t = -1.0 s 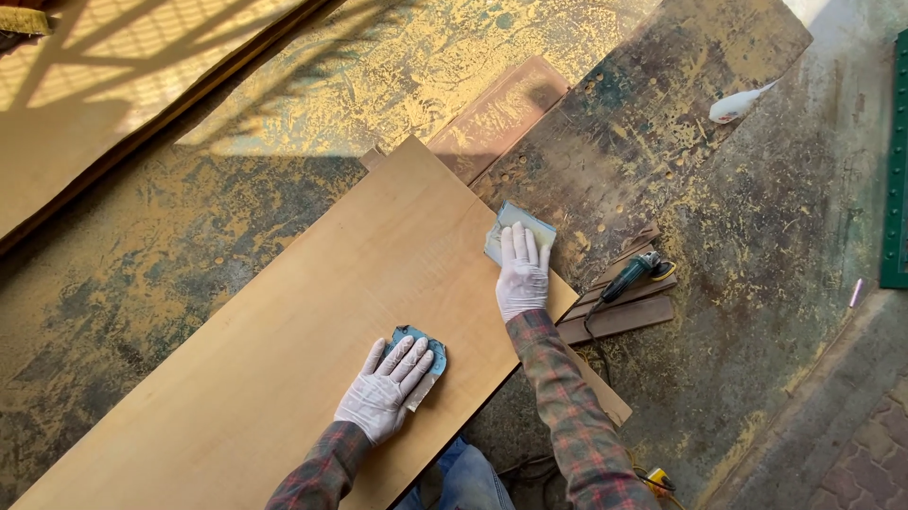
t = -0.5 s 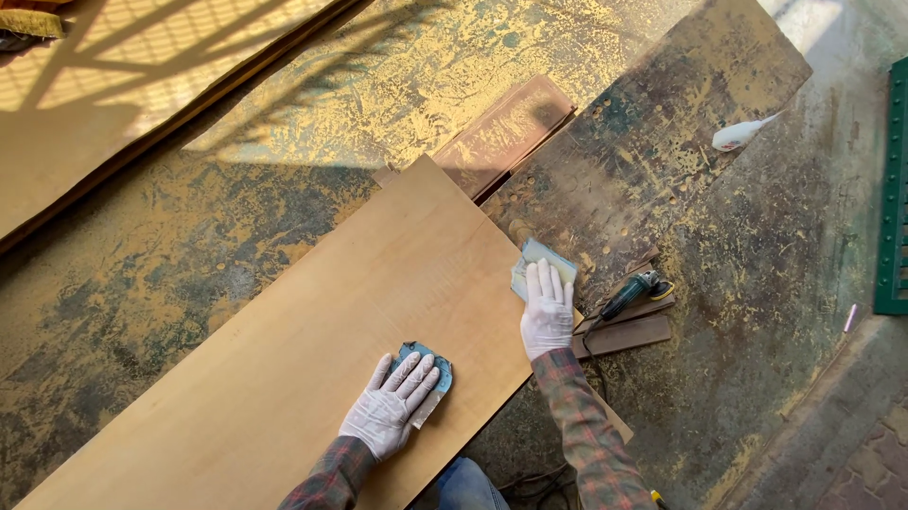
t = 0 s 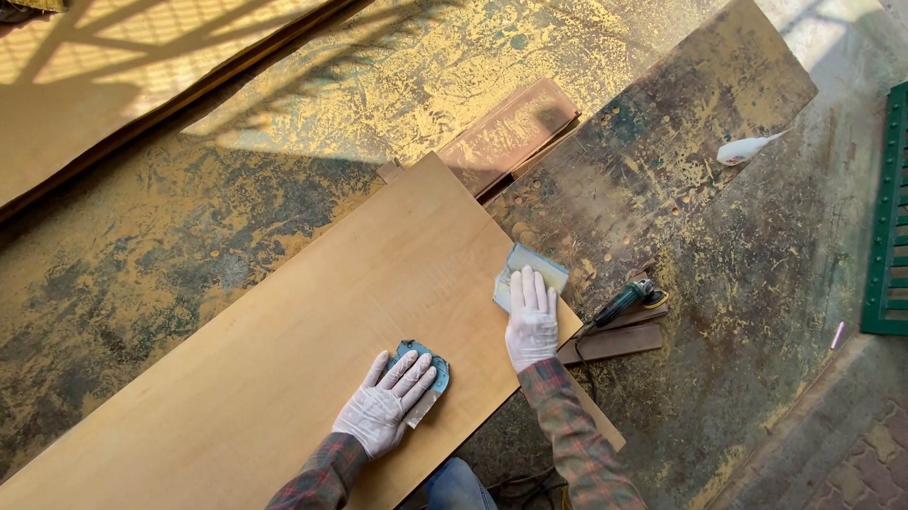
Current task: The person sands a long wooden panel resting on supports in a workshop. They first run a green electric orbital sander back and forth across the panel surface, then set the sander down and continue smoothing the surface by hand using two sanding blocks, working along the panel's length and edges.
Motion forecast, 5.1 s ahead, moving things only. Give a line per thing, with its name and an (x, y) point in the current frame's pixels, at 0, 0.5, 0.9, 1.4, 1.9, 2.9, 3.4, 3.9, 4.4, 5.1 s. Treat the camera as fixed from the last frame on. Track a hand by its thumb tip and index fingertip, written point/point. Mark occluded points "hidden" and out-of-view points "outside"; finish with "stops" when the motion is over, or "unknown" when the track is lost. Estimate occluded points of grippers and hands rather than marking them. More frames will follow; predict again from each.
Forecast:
grey-green sanding block: (531, 278) (555, 289) (514, 252) (517, 251) (497, 263) (495, 232) (537, 252) (481, 186) (443, 179) (407, 194)
right hand: (520, 304)/(519, 272) (539, 310)/(541, 278) (503, 282)/(500, 247) (502, 283)/(505, 249) (485, 294)/(484, 259) (487, 261)/(481, 229) (514, 273)/(516, 241) (474, 214)/(468, 182) (425, 213)/(425, 176) (392, 230)/(388, 190)

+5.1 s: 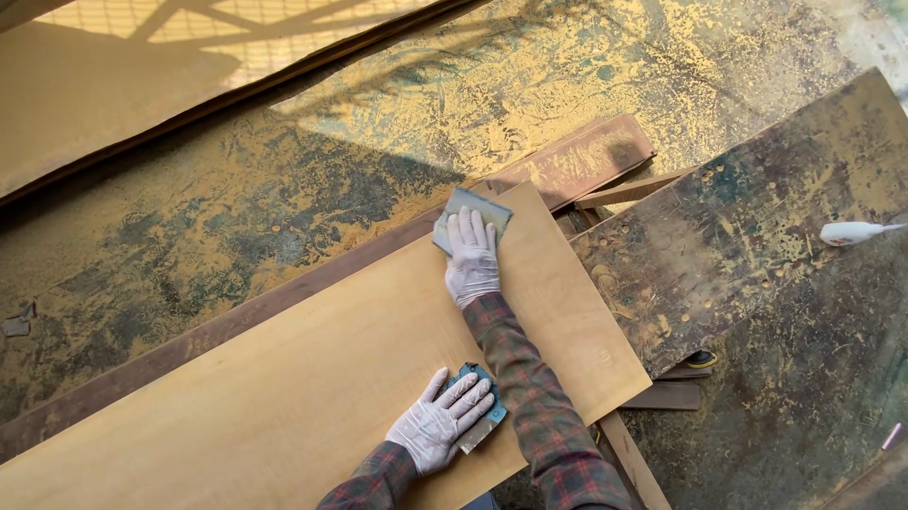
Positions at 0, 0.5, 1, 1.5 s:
grey-green sanding block: (471, 221) (575, 304) (572, 299) (629, 357)
right hand: (451, 254)/(454, 216) (548, 328)/(560, 295) (547, 323)/(558, 289) (597, 377)/(614, 346)

